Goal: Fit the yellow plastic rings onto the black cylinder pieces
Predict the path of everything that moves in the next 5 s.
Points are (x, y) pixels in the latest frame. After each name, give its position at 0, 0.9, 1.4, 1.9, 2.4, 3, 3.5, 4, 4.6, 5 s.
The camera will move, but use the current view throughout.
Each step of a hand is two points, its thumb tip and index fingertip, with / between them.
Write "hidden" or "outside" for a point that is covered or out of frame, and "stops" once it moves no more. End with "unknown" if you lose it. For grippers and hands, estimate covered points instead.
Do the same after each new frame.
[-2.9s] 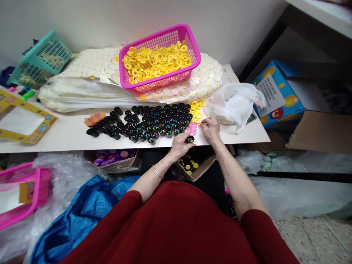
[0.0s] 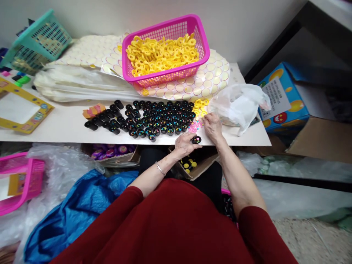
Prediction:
black cylinder piece: (196, 140) (197, 143) (196, 143) (197, 143) (198, 143) (208, 154) (208, 162) (207, 165) (197, 156) (194, 160)
yellow plastic ring: (203, 116) (198, 140) (197, 140) (198, 140) (199, 139) (209, 155) (208, 164) (208, 167) (197, 162) (194, 163)
left hand: (203, 146)/(198, 136) (196, 136)/(198, 139) (199, 133)/(197, 139) (197, 133)/(196, 140) (205, 144)/(201, 139) (211, 159)/(208, 154) (213, 168)/(211, 163) (208, 169)/(209, 165) (182, 146)/(183, 146) (171, 140)/(170, 137)
right hand: (204, 118)/(202, 120) (198, 136)/(199, 138) (198, 134)/(196, 138) (198, 134)/(196, 138) (207, 135)/(202, 138) (208, 157)/(206, 147) (207, 165)/(208, 153) (204, 169)/(203, 155) (192, 166)/(198, 151) (189, 166)/(190, 158)

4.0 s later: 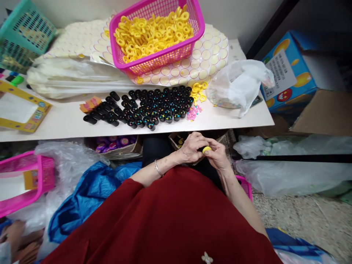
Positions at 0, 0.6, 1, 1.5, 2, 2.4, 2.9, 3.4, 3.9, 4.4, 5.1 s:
black cylinder piece: (206, 148) (196, 140) (194, 146) hidden hidden hidden hidden hidden hidden hidden hidden
yellow plastic ring: (207, 150) (196, 146) (194, 149) hidden hidden hidden hidden hidden hidden hidden hidden
black cylinder piece: hidden hidden hidden (169, 118) (177, 126) (189, 125) (192, 122) (193, 123) (194, 122) (195, 123) (193, 124)
left hand: (207, 151)/(208, 148) (181, 132)/(182, 131) (169, 127)/(168, 124) (173, 119)/(168, 118) (178, 126)/(177, 123) (190, 127)/(191, 121) (195, 126)/(194, 119) (195, 127)/(194, 119) (196, 127)/(195, 119) (198, 127)/(197, 119) (199, 126)/(198, 123)
right hand: (203, 152)/(202, 139) (191, 149)/(197, 135) (190, 151)/(190, 144) (194, 146)/(192, 146) (192, 121)/(189, 123) (196, 118)/(194, 120) (199, 119)/(198, 118) (203, 117)/(202, 120) (210, 117)/(208, 120) (208, 118)/(206, 120) (198, 123)/(194, 125)

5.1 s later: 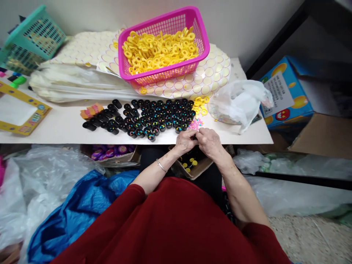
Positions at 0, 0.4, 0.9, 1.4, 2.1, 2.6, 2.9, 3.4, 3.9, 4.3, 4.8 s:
black cylinder piece: (194, 137) (197, 137) (196, 137) (198, 135) (203, 135) (202, 135) (204, 136) (205, 139) (204, 139) (203, 142) (204, 137)
yellow plastic ring: hidden hidden (203, 111) (214, 130) (217, 129) (204, 132) (206, 133) stops
left hand: (200, 140)/(200, 137) (199, 141)/(200, 133) (200, 142)/(199, 134) (201, 140)/(200, 132) (207, 139)/(206, 132) (206, 139)/(203, 137) (205, 131)/(204, 134) (211, 128)/(204, 136) (210, 126)/(203, 135) (205, 127)/(200, 135) (212, 143)/(207, 136)
right hand: (200, 137)/(196, 139) (208, 120)/(206, 120) (202, 111)/(203, 112) (216, 127)/(216, 131) (213, 131)/(214, 128) (204, 136)/(203, 132) (205, 136)/(201, 133) (209, 128)/(205, 131) (208, 128)/(207, 135) (206, 127)/(208, 135) (209, 130)/(209, 136)

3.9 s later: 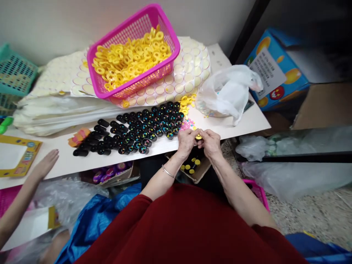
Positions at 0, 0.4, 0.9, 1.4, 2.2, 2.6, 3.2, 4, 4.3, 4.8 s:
yellow plastic ring: (199, 136) (198, 139) (198, 136) (197, 138) (200, 137) (198, 139) (198, 139) (201, 136) (209, 133) (201, 136)
left hand: (200, 126)/(196, 136) (196, 128)/(194, 137) (206, 144)/(200, 137) (203, 143)/(199, 140) (199, 131)/(193, 140) (201, 131)/(194, 142) (200, 130)/(195, 139) (204, 140)/(201, 137) (208, 140)/(201, 137) (204, 141)/(202, 138)
right hand: (199, 128)/(201, 135) (197, 128)/(201, 136) (200, 130)/(202, 136) (200, 135)/(198, 137) (193, 139)/(194, 134) (198, 133)/(197, 133) (198, 132)/(199, 135) (199, 138)/(199, 132) (209, 132)/(208, 131) (201, 139)/(200, 133)

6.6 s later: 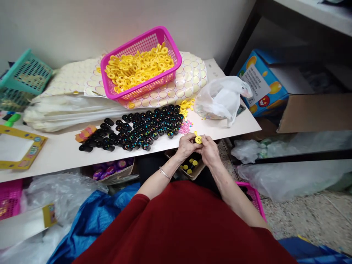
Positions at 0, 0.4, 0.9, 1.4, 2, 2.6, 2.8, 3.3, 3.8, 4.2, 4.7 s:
black cylinder piece: (197, 142) (205, 153) (205, 157) (199, 158) hidden hidden hidden hidden hidden hidden hidden
yellow plastic ring: (199, 139) (205, 153) (206, 159) (200, 160) hidden hidden hidden hidden hidden hidden hidden
black cylinder piece: (171, 134) (171, 134) (171, 134) (171, 134) (169, 135) (176, 140) (183, 139) (186, 138) stops
left hand: (206, 144)/(198, 141) (209, 161)/(210, 152) (208, 166)/(211, 160) (200, 164)/(202, 162) (173, 136)/(168, 133) (178, 140)/(176, 138) (184, 141)/(183, 138) (188, 139)/(186, 136) stops
right hand: (203, 133)/(201, 137) (209, 146)/(204, 147) (206, 164)/(202, 151) (198, 166)/(192, 155) (189, 164)/(187, 156) (189, 125)/(188, 127) (191, 124)/(189, 127) (196, 125)/(194, 127) (192, 125)/(191, 128) (187, 135)/(186, 138) (189, 121)/(187, 123)

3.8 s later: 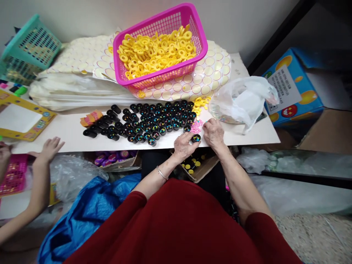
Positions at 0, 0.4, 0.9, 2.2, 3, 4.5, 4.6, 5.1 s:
left hand: (198, 141)/(196, 137) (196, 141)/(196, 136) (197, 141)/(196, 136) (198, 141)/(197, 136) (197, 133)/(200, 135) stops
right hand: (204, 126)/(201, 129) (197, 136)/(196, 139) (202, 121)/(199, 122) (204, 142)/(197, 139) (200, 138)/(200, 136) (204, 130)/(205, 136) (202, 132)/(202, 138) (201, 133)/(200, 138)

